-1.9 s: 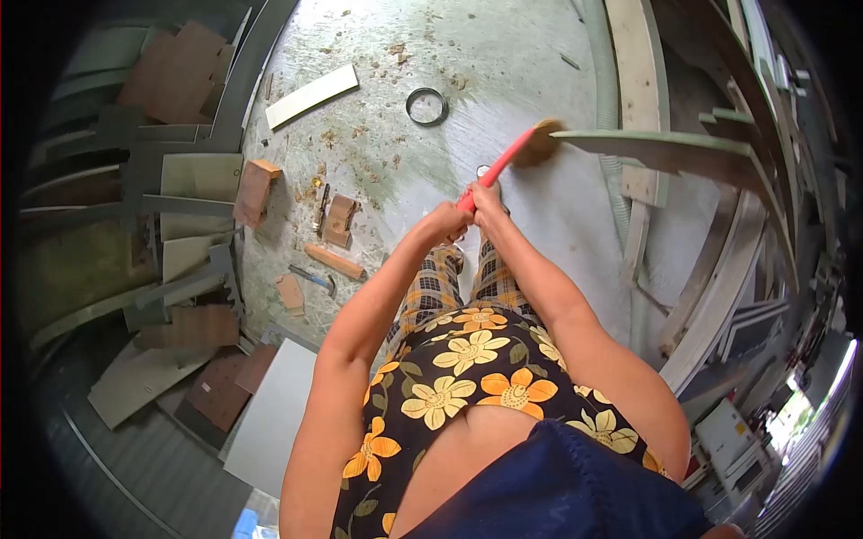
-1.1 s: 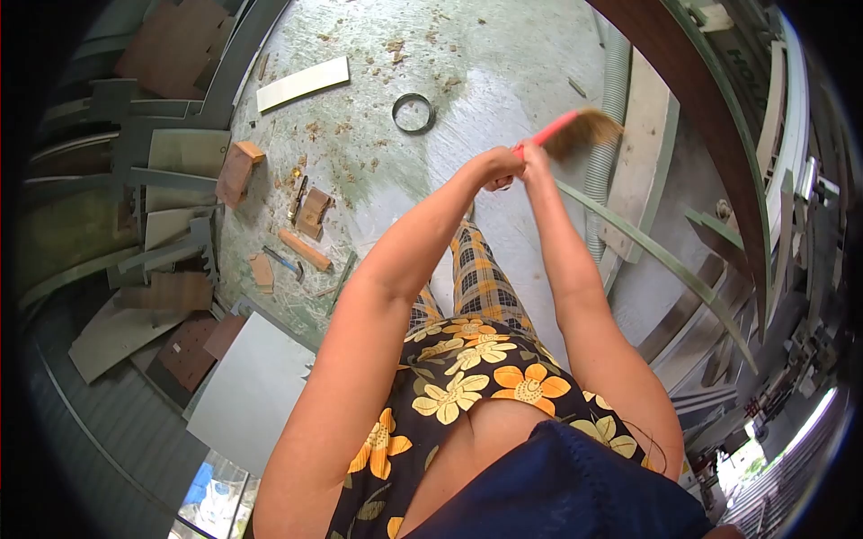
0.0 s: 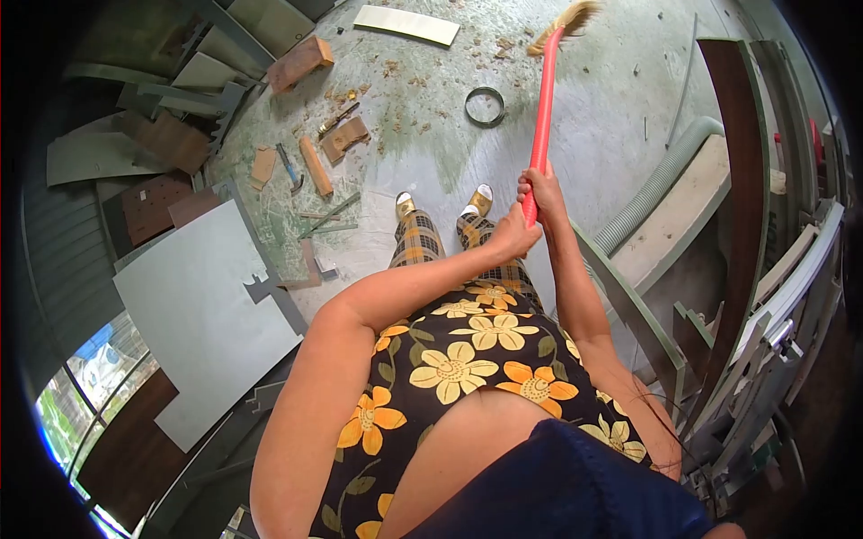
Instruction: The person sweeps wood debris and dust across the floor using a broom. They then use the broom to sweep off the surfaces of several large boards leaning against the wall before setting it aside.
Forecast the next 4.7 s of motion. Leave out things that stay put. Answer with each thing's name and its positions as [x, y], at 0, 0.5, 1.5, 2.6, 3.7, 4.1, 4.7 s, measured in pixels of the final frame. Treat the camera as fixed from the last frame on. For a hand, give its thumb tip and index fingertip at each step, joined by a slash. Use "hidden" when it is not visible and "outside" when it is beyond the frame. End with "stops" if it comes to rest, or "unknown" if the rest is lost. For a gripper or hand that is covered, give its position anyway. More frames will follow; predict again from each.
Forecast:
straw broom with red handle: [546, 105] [417, 204] [398, 207] [460, 160] [485, 24] outside [474, 43]
left hand: [534, 228]/[522, 216] [529, 243]/[535, 258] [449, 241]/[455, 243] [441, 216]/[447, 217] [483, 65]/[469, 61] [454, 59]/[447, 58] [461, 118]/[458, 117]
right hand: [524, 173]/[533, 165] [479, 237]/[474, 228] [471, 239]/[462, 225] [511, 188]/[512, 186] [469, 53]/[471, 56] [453, 27]/[457, 30] [463, 79]/[467, 84]

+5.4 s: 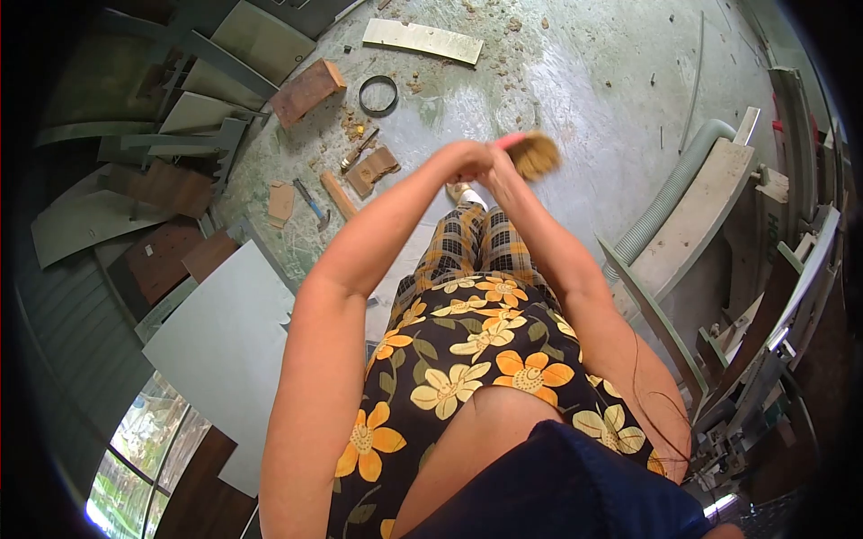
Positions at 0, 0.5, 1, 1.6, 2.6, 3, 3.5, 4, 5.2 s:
straw broom with red handle: [515, 143] [542, 99] [574, 32] [656, 111] [686, 153] [713, 146] [719, 53] [722, 96] [745, 41]
left hand: [490, 177]/[478, 167] [514, 193]/[494, 176] [569, 124]/[543, 115] [632, 135]/[627, 141] [658, 104]/[649, 94] [694, 126]/[689, 117] [699, 104]/[690, 95] [706, 92]/[703, 90] [742, 78]/[731, 70]
right hand: [476, 144]/[467, 150] [508, 147]/[512, 148] [556, 81]/[557, 81] [603, 119]/[598, 122] [649, 115]/[645, 119] [681, 122]/[679, 121] [710, 75]/[705, 74] [695, 81]/[692, 88] [738, 55]/[735, 56]

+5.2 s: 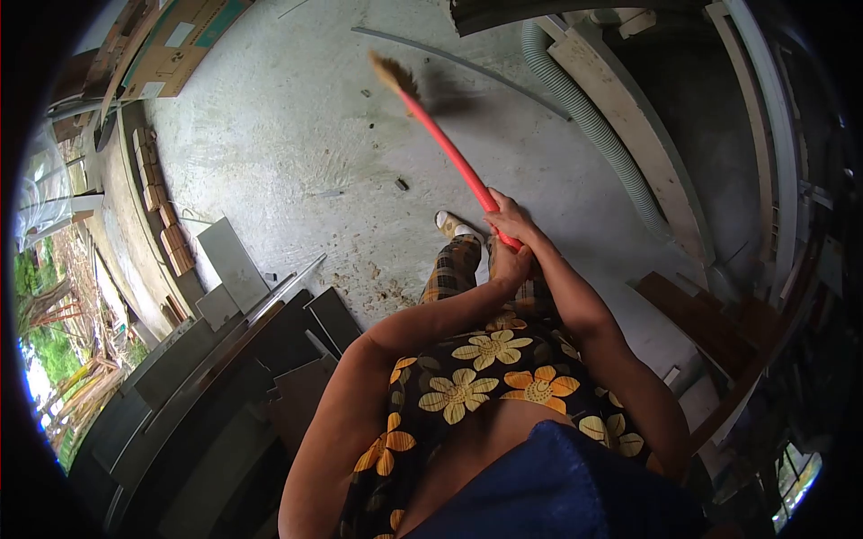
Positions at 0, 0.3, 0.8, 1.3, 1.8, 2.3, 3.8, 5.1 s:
straw broom with red handle: [438, 137] [519, 87] [502, 40] [408, 43] [453, 80] [408, 100] [345, 311] [397, 304]
left hand: [529, 245]/[515, 237] [543, 168]/[541, 174] [568, 116]/[559, 118] [503, 83]/[505, 90] [489, 159]/[488, 162] [489, 192]/[480, 191] [441, 239]/[443, 252] [394, 208]/[397, 205]
right hand: [488, 217]/[483, 196] [515, 141]/[518, 131] [529, 90]/[528, 71] [464, 85]/[455, 77] [463, 139]/[467, 128] [448, 166]/[449, 154] [416, 278]/[407, 275] [416, 247]/[416, 250]

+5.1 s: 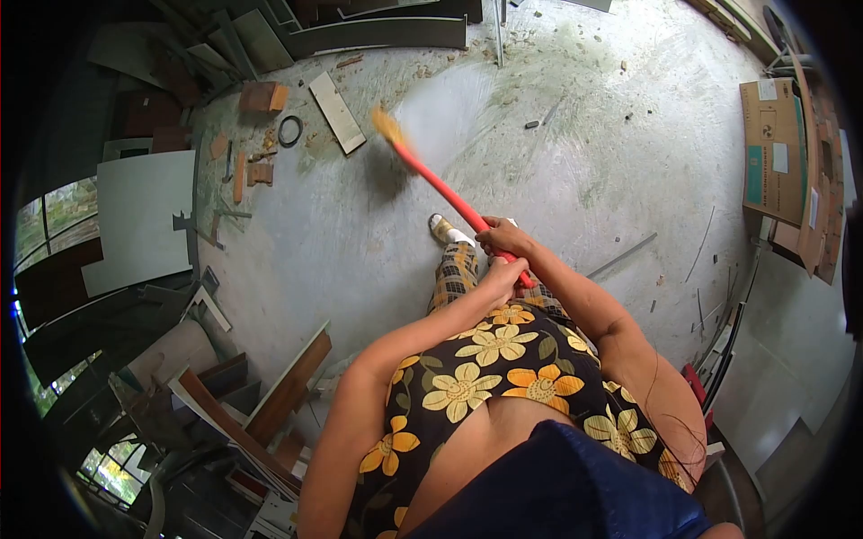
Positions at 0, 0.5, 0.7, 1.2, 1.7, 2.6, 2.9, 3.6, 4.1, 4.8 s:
straw broom with red handle: [438, 185] [547, 158] [499, 141] [274, 185] [288, 159] [301, 120] [267, 90] [317, 74] [412, 72] [459, 108]
left hand: [527, 264]/[526, 265] [550, 264]/[548, 264] [509, 251]/[505, 248] [326, 219]/[327, 223] [318, 187]/[318, 190] [323, 194]/[322, 191] [311, 117]/[296, 118] [356, 121]/[345, 119] [426, 146]/[427, 153] [487, 177]/[486, 183]
right hand: [480, 236]/[474, 226] [536, 215]/[541, 210] [492, 207]/[499, 198] [300, 216]/[301, 212] [310, 183]/[317, 187] [311, 169]/[317, 163] [289, 109]/[292, 112] [335, 112]/[339, 112] [421, 124]/[426, 127] [479, 159]/[482, 165]

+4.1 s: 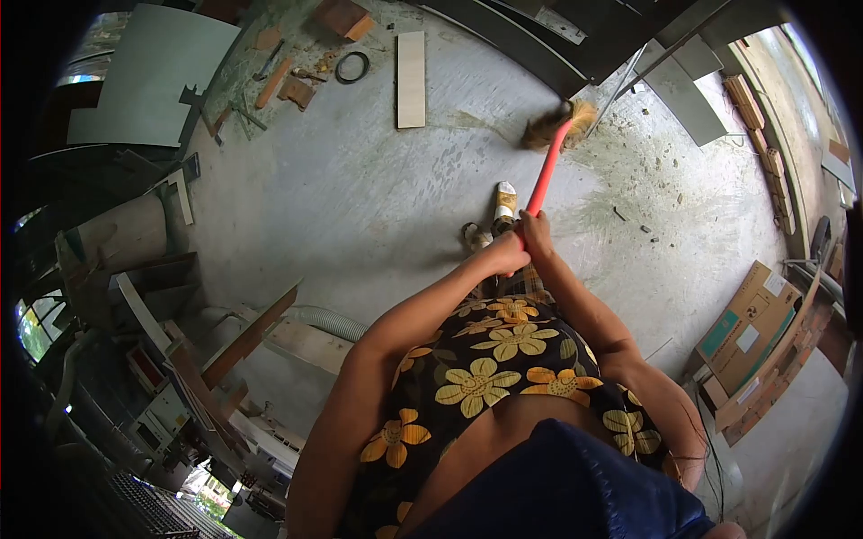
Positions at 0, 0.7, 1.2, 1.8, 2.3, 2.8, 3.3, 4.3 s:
straw broom with red handle: [550, 162] [556, 207] [606, 226] [677, 280] [622, 309] [699, 295] [668, 370] [653, 356]
left hand: [525, 255]/[520, 258] [547, 296]/[543, 298] [596, 334]/[586, 324] [656, 363]/[652, 363] [650, 362]/[638, 379] [681, 360]/[675, 358] [648, 374]/[647, 370] [646, 343]/[643, 336]
right hand: [522, 210]/[523, 212] [537, 248]/[536, 252] [584, 274]/[585, 272] [653, 310]/[656, 300] [625, 337]/[620, 327] [676, 315]/[677, 308] [648, 350]/[645, 353] [637, 314]/[630, 313]

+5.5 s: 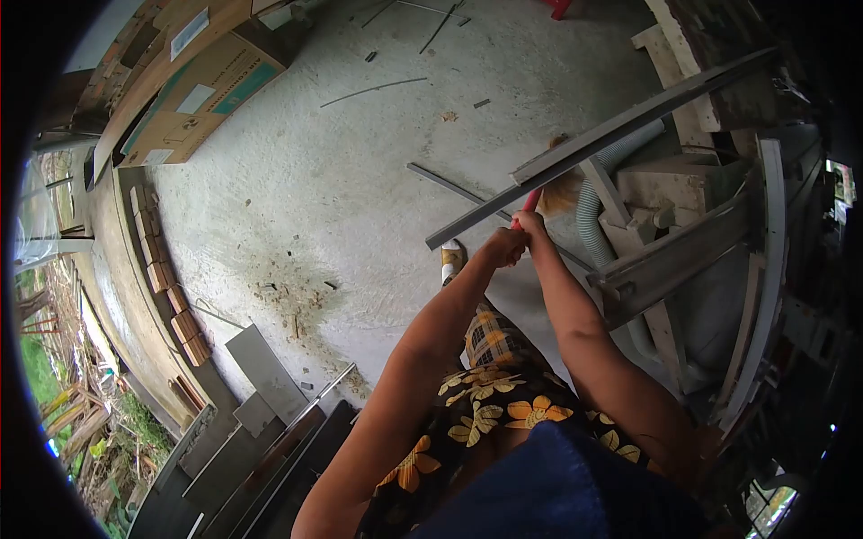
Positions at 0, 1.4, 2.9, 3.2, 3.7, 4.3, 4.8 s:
straw broom with red handle: [535, 197] [429, 115] [251, 340] [282, 295] [262, 259] [215, 342] [276, 414]
left hand: [528, 238]/[523, 244] [459, 196]/[458, 199] [321, 395]/[324, 395] [312, 370]/[314, 371] [286, 312]/[289, 314] [263, 391]/[266, 392] [321, 479]/[311, 467]
right hand: [512, 218]/[513, 220] [440, 177]/[446, 167] [303, 366]/[302, 356] [310, 319]/[314, 313] [290, 298]/[292, 298] [256, 370]/[262, 366] [304, 407]/[310, 404]

